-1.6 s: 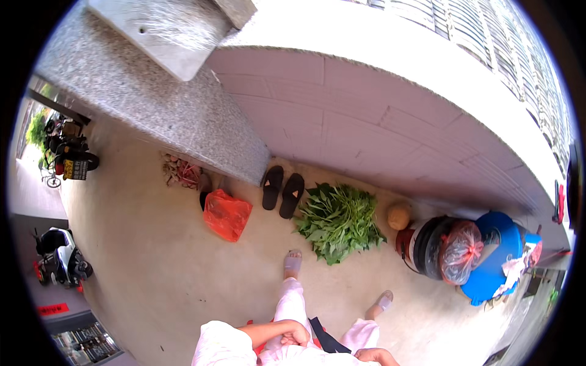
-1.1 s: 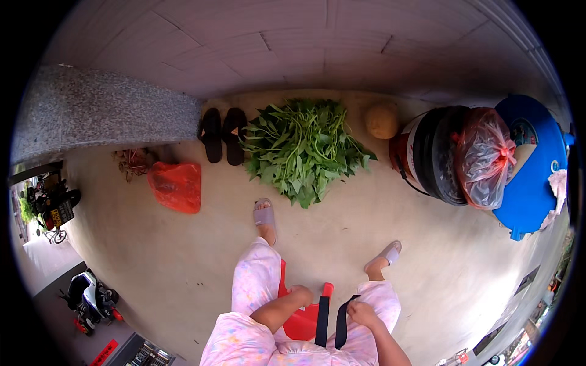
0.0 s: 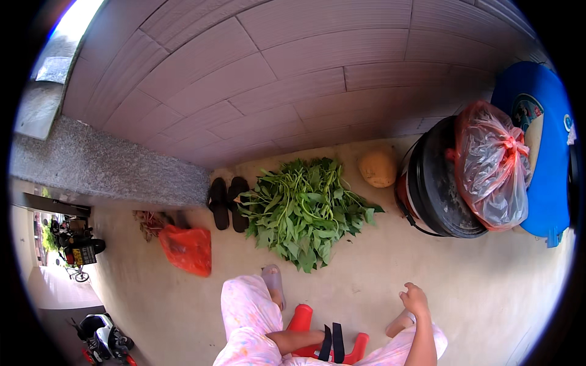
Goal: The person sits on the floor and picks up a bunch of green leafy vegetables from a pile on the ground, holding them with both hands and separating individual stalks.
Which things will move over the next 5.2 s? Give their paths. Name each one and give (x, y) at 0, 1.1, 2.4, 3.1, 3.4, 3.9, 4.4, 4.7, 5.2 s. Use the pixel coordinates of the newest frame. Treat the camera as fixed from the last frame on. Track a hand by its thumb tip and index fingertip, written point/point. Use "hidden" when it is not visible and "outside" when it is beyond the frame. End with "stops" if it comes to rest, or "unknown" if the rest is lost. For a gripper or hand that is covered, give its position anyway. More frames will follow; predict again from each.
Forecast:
bunch of leafy green stalks: (264, 209) (269, 204) (390, 291) (415, 305) (422, 295) stops
red plastic stool: (322, 346) outside stops
left hand: (328, 340)/(328, 336) (274, 207)/(270, 197) (397, 298)/(406, 287) (424, 306)/(436, 293) (425, 295)/(435, 284) (424, 295)/(431, 288) (430, 296)/(434, 288) (432, 299)/(435, 291) (433, 293)/(436, 287)
right hand: (402, 295)/(408, 287) (407, 293)/(413, 282) (420, 290)/(411, 280) (453, 304)/(445, 296) (453, 303)/(448, 293) (450, 298)/(446, 286) (454, 287)/(451, 283) (455, 288)/(452, 289) (449, 289)/(444, 291)

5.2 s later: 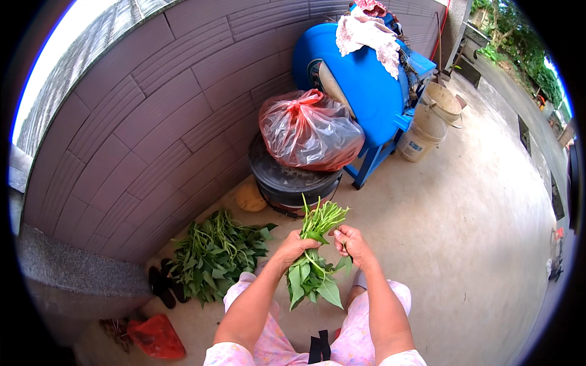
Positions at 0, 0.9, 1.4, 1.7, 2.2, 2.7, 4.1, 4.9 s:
bunch of leafy green stalks: (314, 253) (316, 247) (322, 248) (319, 246) (317, 246) (317, 246) (307, 245) (326, 247)
small bunch of leafy green shoots: hidden hidden hidden hidden hidden hidden (355, 231) (343, 234)
left hand: (319, 243)/(319, 238) (319, 236)/(318, 232) (326, 237)/(324, 230) (323, 233)/(323, 229) (313, 225)/(322, 227) (320, 237)/(322, 227) (307, 235)/(308, 226) (332, 244)/(326, 228)
right hand: (336, 232)/(333, 236) (342, 225)/(338, 231) (334, 227)/(330, 233) (323, 237)/(326, 238) (329, 240)/(326, 242) (339, 234)/(335, 239) (355, 222)/(350, 226) (326, 231)/(328, 229)

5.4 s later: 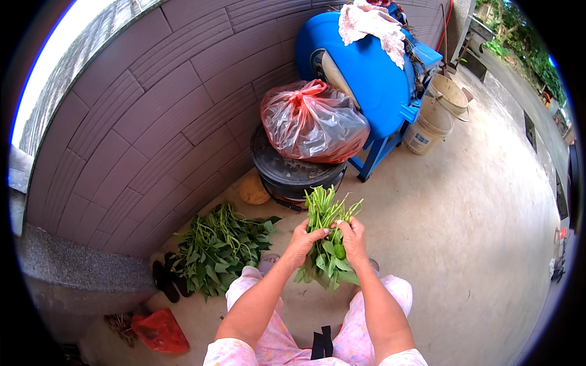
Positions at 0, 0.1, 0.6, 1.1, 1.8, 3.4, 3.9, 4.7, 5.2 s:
bunch of leafy green stalks: (323, 240) (321, 240) (320, 238) (316, 236) (323, 241) (298, 234) (318, 243) (332, 245) (331, 240)
small bunch of leafy green shoots: (343, 231) (343, 231) (344, 231) (345, 231) (347, 233) (394, 227) (361, 230) (346, 237) (348, 235)
left hand: (327, 231)/(324, 220) (325, 230)/(323, 220) (323, 230)/(325, 219) (320, 231)/(322, 222) (321, 235)/(324, 228) (294, 223)/(294, 216) (320, 233)/(321, 227) (331, 252)/(338, 230) (327, 232)/(335, 226)
right hand: (339, 221)/(337, 225) (342, 220)/(337, 220) (341, 219)/(338, 217) (340, 222)/(339, 218) (336, 222)/(338, 226) (394, 214)/(394, 216) (354, 218)/(350, 224) (331, 230)/(337, 228) (339, 230)/(339, 225)

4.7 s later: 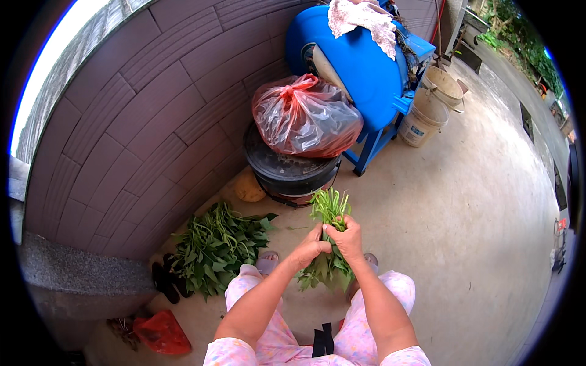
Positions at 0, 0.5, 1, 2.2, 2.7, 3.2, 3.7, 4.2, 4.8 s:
bunch of leafy green stalks: (328, 241) (327, 236) (318, 237) (293, 234) (299, 235) (306, 238) (313, 238) (306, 235) (269, 223)
small bunch of leafy green shoots: (342, 232) (344, 230) (342, 230) (360, 230) (353, 232) (348, 234) (341, 233) (344, 232) (356, 229)
left hand: (327, 248)/(334, 226) (323, 227)/(331, 221) (318, 224)/(323, 220) (297, 219)/(296, 216) (303, 221)/(303, 217) (315, 227)/(314, 222) (323, 232)/(322, 224) (315, 226)/(313, 218) (264, 206)/(259, 203)
right hand: (327, 225)/(333, 223) (335, 225)/(335, 220) (336, 230)/(331, 219) (367, 216)/(356, 215) (345, 216)/(345, 216) (337, 219)/(338, 221) (326, 222)/(327, 224) (334, 220)/(336, 221) (358, 210)/(359, 212)

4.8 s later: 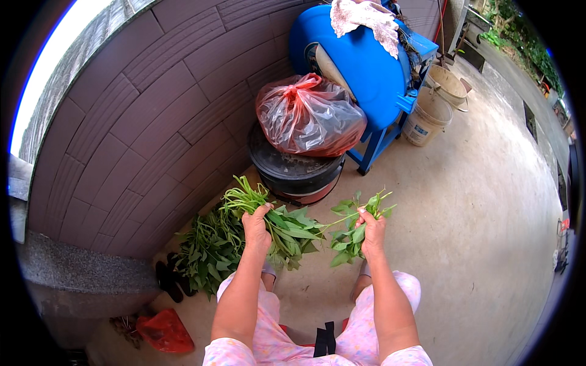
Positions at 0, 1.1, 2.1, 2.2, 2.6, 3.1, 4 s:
bunch of leafy green stalks: (273, 222) (294, 229) (308, 234) (308, 234) (294, 230) (284, 229) (305, 235)
small bunch of leafy green shoots: (360, 228) (361, 227) (338, 235) (338, 235) (352, 227) (352, 229) (338, 236)
left hand: (268, 205)/(263, 202) (298, 216)/(295, 210) (318, 226)/(317, 218) (317, 226)/(316, 218) (298, 215)/(295, 211) (286, 215)/(285, 211) (306, 225)/(315, 217)
right hand: (361, 209)/(363, 211) (356, 213)/(356, 212) (320, 231)/(319, 227) (322, 232)/(321, 229) (344, 218)/(345, 221) (354, 212)/(353, 214) (319, 226)/(321, 223)

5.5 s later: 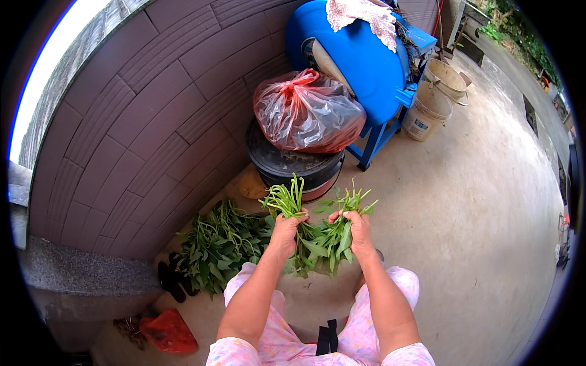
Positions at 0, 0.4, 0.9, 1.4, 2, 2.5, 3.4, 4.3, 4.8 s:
bunch of leafy green stalks: (295, 227) (287, 230) (294, 234) (304, 236) (308, 233) (288, 227) (292, 231) (310, 240) (313, 239)
small bunch of leafy green shoots: (344, 227) (355, 229) (352, 229) (344, 229) (339, 231) (363, 221) (365, 221) (339, 226) (344, 226)
left hand: (307, 215)/(307, 212) (292, 213)/(291, 212) (293, 218)/(295, 218) (311, 224)/(311, 219) (318, 225)/(318, 218) (292, 210)/(291, 211) (293, 214)/(291, 215) (320, 228)/(318, 224) (325, 231)/(325, 224)
right hand: (345, 214)/(339, 214) (359, 212)/(353, 210) (347, 211)/(346, 213) (335, 216)/(336, 217) (327, 220)/(328, 219) (364, 205)/(365, 208) (361, 209)/(362, 204) (326, 216)/(330, 215) (332, 214)/(335, 215)

